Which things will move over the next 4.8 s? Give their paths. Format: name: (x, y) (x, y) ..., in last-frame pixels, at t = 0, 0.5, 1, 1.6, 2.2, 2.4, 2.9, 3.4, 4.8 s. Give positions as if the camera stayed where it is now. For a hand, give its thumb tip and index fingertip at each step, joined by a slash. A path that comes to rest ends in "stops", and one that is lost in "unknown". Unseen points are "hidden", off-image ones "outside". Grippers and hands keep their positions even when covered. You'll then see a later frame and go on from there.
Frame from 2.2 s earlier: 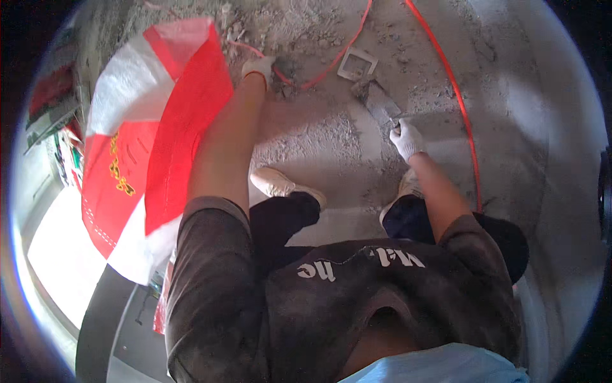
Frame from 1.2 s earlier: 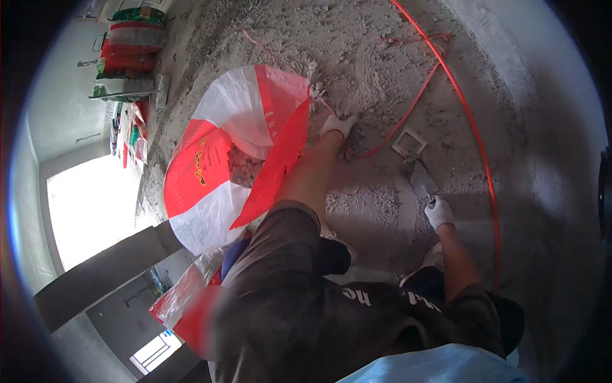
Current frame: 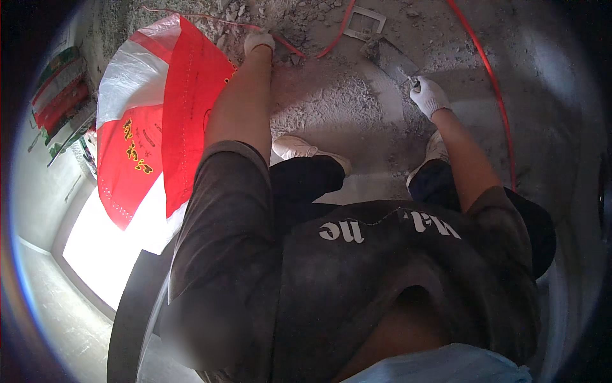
metal trowel: (393, 62) (390, 62) (397, 67) (422, 71) (328, 22) (323, 19) (316, 20) hidden (341, 15)
red and white woven sack: (161, 123) (161, 123) (161, 123) (161, 123) (171, 171) (176, 164) (187, 128) (201, 154) (199, 156)
thin red cable: (323, 53) (324, 53) (330, 36) outside stops
white square plastic frame: (364, 24) (364, 24) (364, 24) (364, 24) (364, 24) (364, 24) (364, 24) (364, 24) (315, 8)
small blue packet: hidden hidden hidden hidden hidden hidden (327, 101) (327, 101) (321, 20)
left hand: (269, 33)/(262, 37) (294, 41)/(287, 49) unknown
right hand: (411, 90)/(418, 78) (412, 90)/(417, 81) (411, 90)/(415, 78) (429, 92)/(438, 93) (345, 25)/(352, 15) (353, 28)/(362, 18) (382, 32)/outside (128, 105)/(119, 90) (355, 18)/(364, 10)

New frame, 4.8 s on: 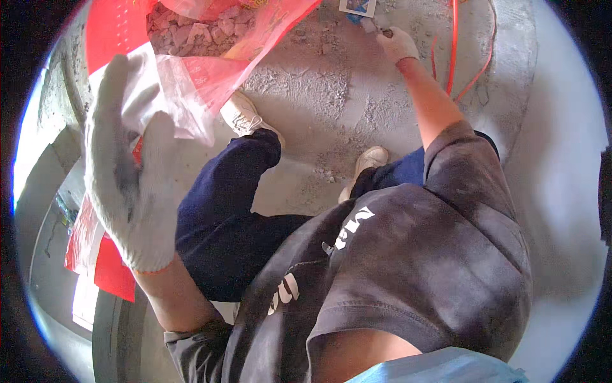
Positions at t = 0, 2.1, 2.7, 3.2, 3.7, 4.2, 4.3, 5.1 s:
metal trowel: (368, 24) (316, 22) (342, 15) (460, 35) outside outside outside outside
red and white woven sack: (196, 53) (154, 54) (163, 30) (116, 25) (140, 6) (253, 14) (246, 8) (236, 13)
left hand: (156, 112)/(124, 64) (92, 98)/(76, 70) unknown
right hand: (379, 35)/(386, 34) (321, 32)/(329, 31) (353, 34)/(360, 32) (467, 97)/(466, 84) outside outside/(398, 1) outside outside

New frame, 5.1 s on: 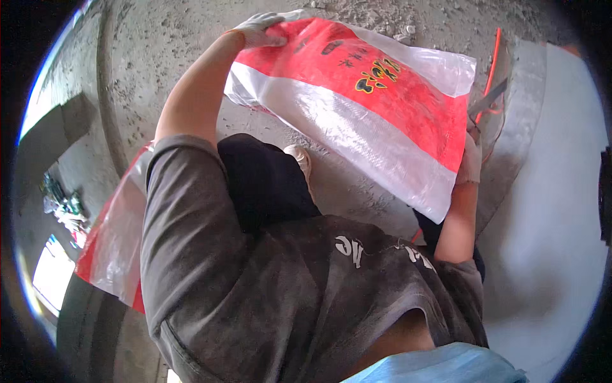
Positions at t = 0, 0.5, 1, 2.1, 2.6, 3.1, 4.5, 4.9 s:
metal trowel: (488, 100) (495, 57) hidden (370, 153) (351, 69) (392, 58) (371, 102) (361, 43)
red and white woven sack: (359, 101) (356, 97) (270, 100) (252, 56) stops
left hand: (281, 36)/(283, 14) (254, 33)/(253, 35) (154, 101)/(157, 94) (374, 80)/(383, 73) (375, 90)/(378, 44) (416, 130)/(422, 102) (394, 179)/(393, 169) (384, 187)/(386, 181)
right hand: (461, 133)/(458, 117) (467, 85)/(462, 75) (377, 3)/(375, 1) (370, 175)/(375, 173) (354, 89)/(362, 86) (403, 98)/(406, 96) (375, 120)/(378, 122) (368, 49)/(372, 57)

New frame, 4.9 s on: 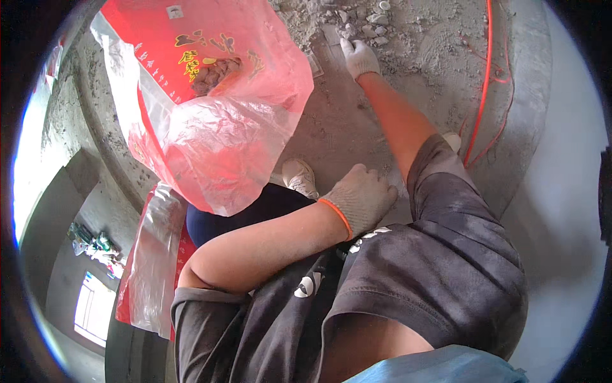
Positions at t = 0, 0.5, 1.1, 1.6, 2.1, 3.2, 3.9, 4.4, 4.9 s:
metal trowel: (334, 34) (384, 14) (242, 17) (396, 127) (367, 22) (215, 25) (408, 106) outside outside
left hand: (380, 204)/(383, 195) (396, 179)/(394, 172) (391, 169)/(393, 157) (397, 191)/(398, 177) (383, 189)/(385, 176) (393, 167)/(397, 151) (386, 182)/(388, 163) (382, 186)/(379, 158) (402, 159)/(399, 140)
right hand: (342, 39)/(351, 45) (419, 49)/(425, 56) outside (398, 158)/(404, 156) (374, 31)/(383, 38) outside (413, 122)/(414, 125) (387, 8)/(395, 16) outside/(420, 5)

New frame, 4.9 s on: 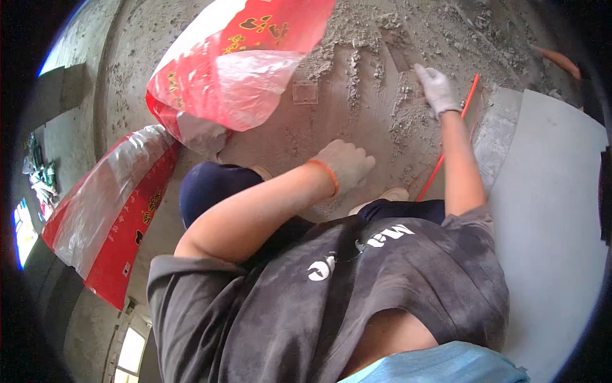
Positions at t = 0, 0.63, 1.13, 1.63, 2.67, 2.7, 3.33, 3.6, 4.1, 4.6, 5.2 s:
metal trowel: (399, 50) (370, 84) (352, 105) (355, 44) (392, 56) (394, 57) (321, 53) (329, 52) (364, 121) (386, 181) (384, 198)
left hand: (361, 180)/(362, 165) (357, 195)/(358, 186) (332, 190)/(344, 174) (340, 199)/(343, 179) (363, 169)/(361, 158) (363, 171)/(362, 159) (338, 224)/(341, 202) (358, 239)/(360, 214) (295, 164)/(305, 151) (342, 160)/(359, 145) (367, 193)/(365, 187)
right hand: (413, 67)/(414, 77) (397, 64)/(406, 67) (355, 113)/(355, 121) (363, 55)/(365, 66) (393, 51)/(402, 58) (390, 71)/(397, 76) (324, 65)/(330, 71) (338, 65)/(345, 73) (414, 145)/(419, 142) (451, 204)/(460, 197) (438, 212)/(448, 197)

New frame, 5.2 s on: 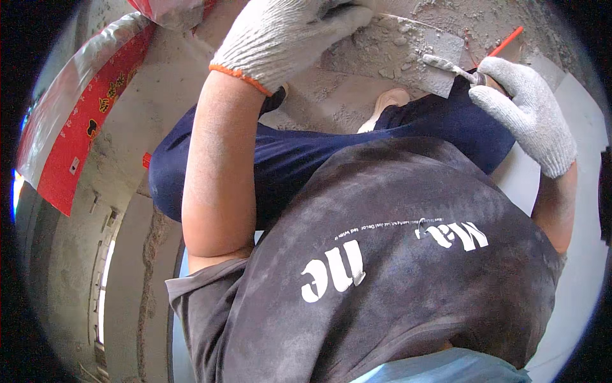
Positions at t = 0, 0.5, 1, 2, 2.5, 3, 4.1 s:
metal trowel: (394, 53) (394, 54) (398, 65) (436, 41) hidden hidden hidden
left hand: (369, 15)/(365, 9) (367, 5)/(364, 5) (370, 27)/(367, 20) (406, 36)/(411, 25) (424, 83)/(416, 73) (400, 94)/(407, 88) (355, 46)/(351, 43)
right hand: (476, 94)/(489, 87) (481, 99)/(490, 93) (477, 106)/(487, 101) (489, 88)/(498, 97) unknown

